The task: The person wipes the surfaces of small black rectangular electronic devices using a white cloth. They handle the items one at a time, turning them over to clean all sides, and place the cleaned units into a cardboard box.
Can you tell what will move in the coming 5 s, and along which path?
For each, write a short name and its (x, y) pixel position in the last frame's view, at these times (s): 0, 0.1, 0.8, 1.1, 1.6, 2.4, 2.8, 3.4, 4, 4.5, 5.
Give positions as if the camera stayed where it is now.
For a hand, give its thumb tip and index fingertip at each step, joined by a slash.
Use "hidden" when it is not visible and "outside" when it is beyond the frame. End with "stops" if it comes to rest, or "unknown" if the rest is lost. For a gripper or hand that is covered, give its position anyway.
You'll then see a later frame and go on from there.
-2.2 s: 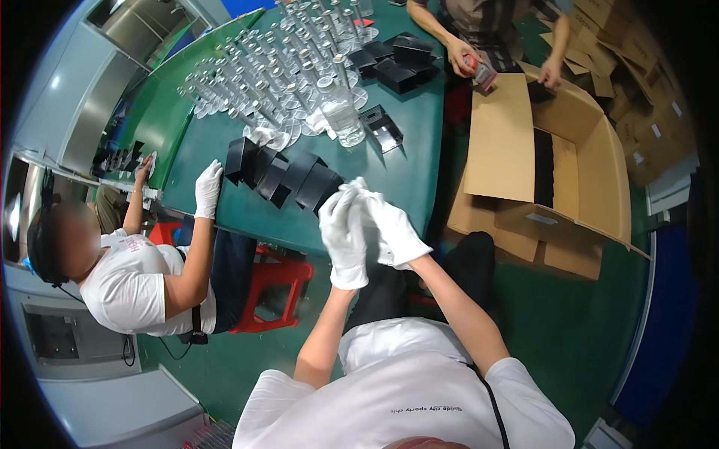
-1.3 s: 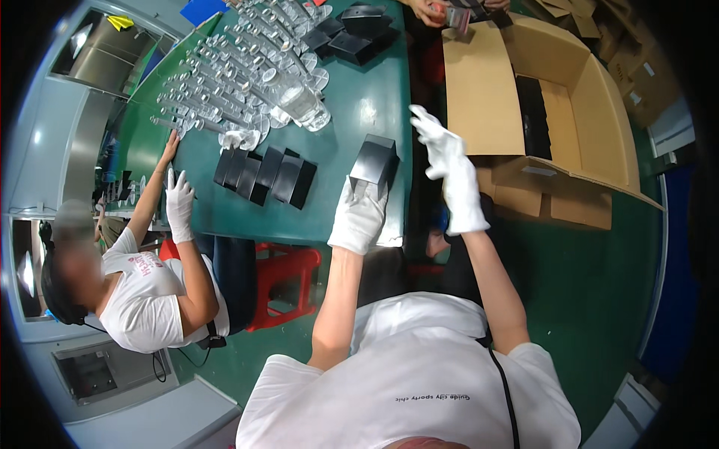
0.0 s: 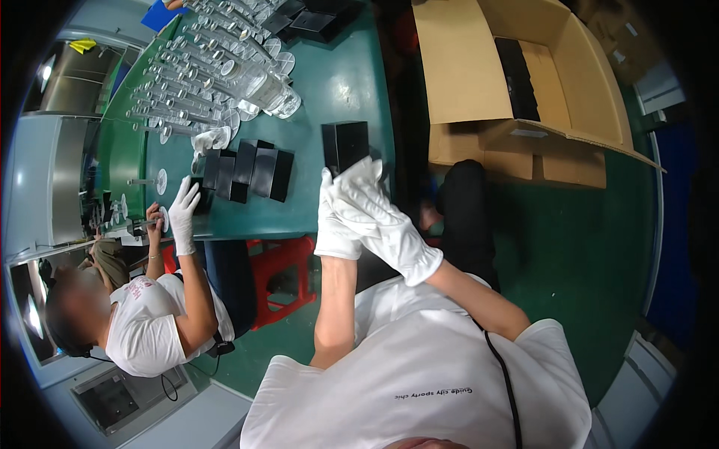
white wiping cloth: (359, 183) (384, 212) (387, 140) (328, 204) (406, 174) (424, 156) (347, 167) (407, 194) (414, 196) (373, 120) (402, 206)
black rectangular casing: (345, 146) (340, 151) (364, 173) (358, 165) (321, 155) (337, 160) (338, 185) (256, 175) (249, 181) stops
black rectangular casing: hidden hidden hidden hidden hidden hidden hidden (325, 61) (316, 79) (367, 173) (337, 172)
left hand: (328, 175)/(358, 164) (316, 173)/(336, 161) (375, 197)/(374, 183) (353, 202)/(354, 194) (307, 212)/(301, 190) (342, 183)/(330, 136) (355, 192)/(335, 151) (272, 188)/(281, 173) (316, 98)/(321, 81) (345, 149)/(359, 135) (360, 172)/(359, 165)
right hand: (357, 220)/(338, 195) (408, 215)/(401, 193) (390, 157)/(381, 128) (317, 236)/(299, 216) (423, 173)/(413, 158) (439, 160)/(435, 149) (364, 195)/(342, 170) (439, 167)/(406, 173) (443, 165)/(415, 164) (381, 155)/(368, 129) (420, 199)/(415, 185)

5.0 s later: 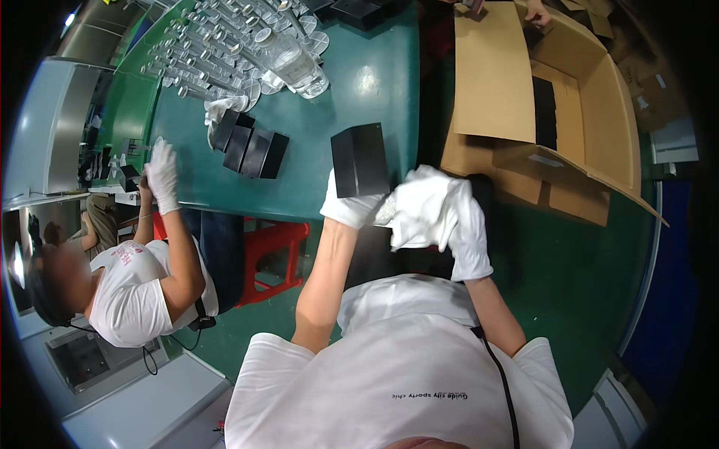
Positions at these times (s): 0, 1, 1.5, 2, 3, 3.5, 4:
white wiping cloth: (418, 208) (403, 124) (420, 241) (406, 158) (395, 163) (406, 171) (426, 188)
black rectangular casing: (359, 161) (370, 163) (372, 160) (415, 185) (324, 166) (277, 155) (277, 155)
left hand: (382, 165)/(381, 158) (333, 147)/(364, 142) (360, 154)/(373, 147) (412, 204)/(416, 195) (338, 177)/(326, 175) (280, 189)/(270, 179) (314, 56)/(288, 38)
right hand: (438, 205)/(434, 190) (387, 156)/(387, 131) (421, 229)/(415, 210) (460, 164)/(418, 151) (429, 142)/(398, 130) (447, 156)/(422, 157) (454, 177)/(428, 169)

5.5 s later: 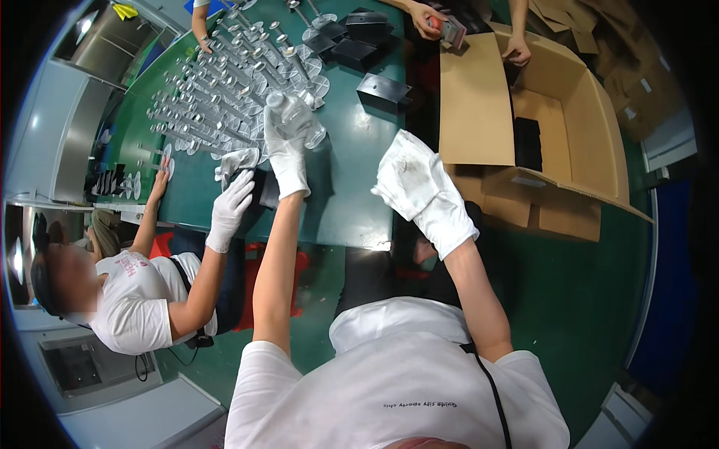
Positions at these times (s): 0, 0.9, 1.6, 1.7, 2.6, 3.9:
white wiping cloth: (404, 174) (456, 177) (366, 162) (379, 184) (334, 216) (401, 213)
black rectangular casing: (383, 93) (372, 93) (363, 135) (360, 144) (376, 173) (254, 186)
left hand: (312, 125)/(275, 106) (369, 103)/(377, 114) (375, 160)/(375, 141) (350, 152)/(367, 139) (388, 216)/(380, 199) (311, 190)/(316, 182)
right hand: (437, 158)/(406, 143) (484, 162)/(462, 146) (369, 193)/(357, 172) (403, 205)/(394, 187) (348, 233)/(341, 212) (417, 216)/(410, 202)

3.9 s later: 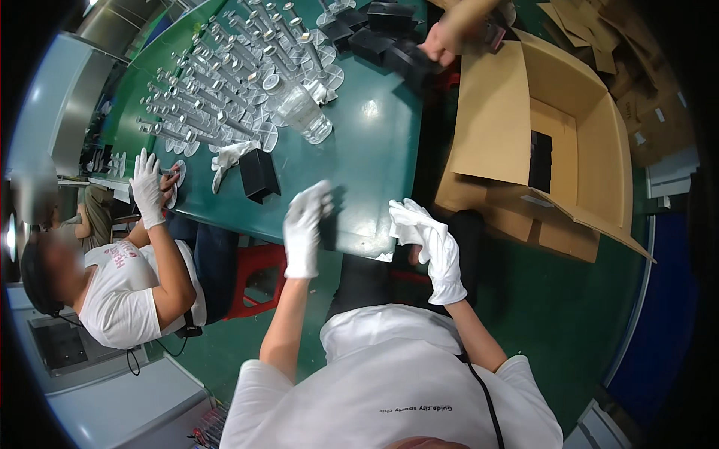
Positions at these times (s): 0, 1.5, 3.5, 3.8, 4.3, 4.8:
white wiping cloth: (408, 224) (434, 112) (401, 43) (379, 60) (459, 146) (408, 135)
black rectangular casing: hidden (370, 141) (290, 166) stops
black rectangular casing: hidden hidden hidden hidden (369, 45) (348, 139)
left hand: (314, 192)/(320, 183) (369, 152)/(368, 151) (354, 160)/(360, 149) (373, 84)/(380, 78) (369, 46)/(387, 58) (352, 157)/(362, 161)
right hand: (424, 230)/(417, 213) (437, 114)/(429, 98) (396, 26)/(386, 30) (375, 50)/(367, 56) (483, 120)/(460, 116) (424, 102)/(401, 103)

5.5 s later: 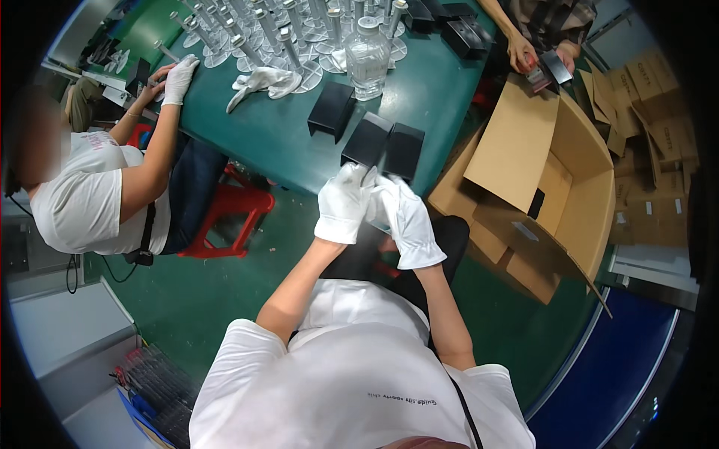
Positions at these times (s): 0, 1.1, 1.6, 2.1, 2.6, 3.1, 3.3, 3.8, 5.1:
white wiping cloth: (382, 202) (366, 134) (465, 159) (415, 230) (435, 162) (362, 163) (309, 178) (427, 127) (442, 134)
black rectangular casing: (366, 140) hidden (373, 149) (363, 152) (400, 183) (409, 164) (368, 149) (340, 132) (326, 137)
black rectangular casing: (403, 152) (415, 147) (407, 162) (396, 180) (403, 209) (415, 195) (392, 172) (376, 161) (398, 170)
left hand: (373, 174)/(371, 173) (376, 174)/(373, 167) (382, 188)/(379, 189) (360, 180)/(354, 158) (363, 204)/(370, 196) (371, 194)/(371, 180) (360, 187)/(354, 173) (324, 139)/(332, 144) (385, 202)/(383, 209)
right hand: (385, 201)/(381, 180) (339, 165)/(342, 137) (475, 165)/(469, 141) (453, 214)/(435, 200) (435, 175)/(431, 150) (333, 170)/(341, 168) (314, 185)/(308, 183) (459, 115)/(431, 98) (433, 153)/(435, 138)

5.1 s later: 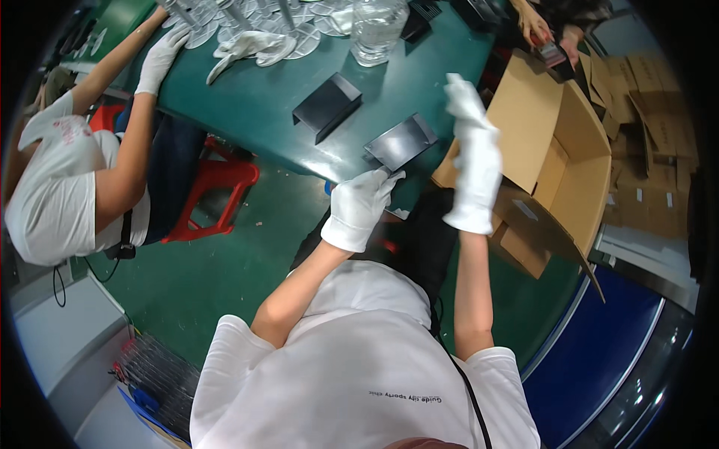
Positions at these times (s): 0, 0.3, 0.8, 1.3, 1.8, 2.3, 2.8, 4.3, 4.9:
white wiping cloth: (461, 110) (365, 158) (467, 124) (456, 34) (453, 151) (414, 206) (392, 119) (382, 153) (435, 157)
black rectangular casing: (401, 143) (402, 135) (294, 94) (294, 94) (294, 94) (294, 94) (294, 94) hidden hidden
black rectangular casing: (418, 20) (418, 20) (418, 20) (410, 12) (381, 98) (352, 114) (358, 101) (360, 106) hidden
black rectangular casing: hidden hidden hidden (477, 3) (482, 109) (408, 107) (408, 107) (430, 117) hidden
left hand: (391, 178)/(388, 186) (378, 177)/(378, 165) (311, 130)/(309, 117) (421, 42)/(420, 29) (349, 124)/(357, 105) (321, 161)/(317, 149) (368, 148)/(364, 151) (361, 148)/(357, 152) (361, 175)/(366, 154)
right hand: (452, 130)/(451, 113) (352, 192)/(351, 164) (503, 106)/(471, 93) (486, 19)/(462, 9) (488, 141)/(478, 122) (465, 174)/(427, 158) (360, 153)/(362, 122) (388, 186)/(373, 154) (412, 200)/(398, 164)

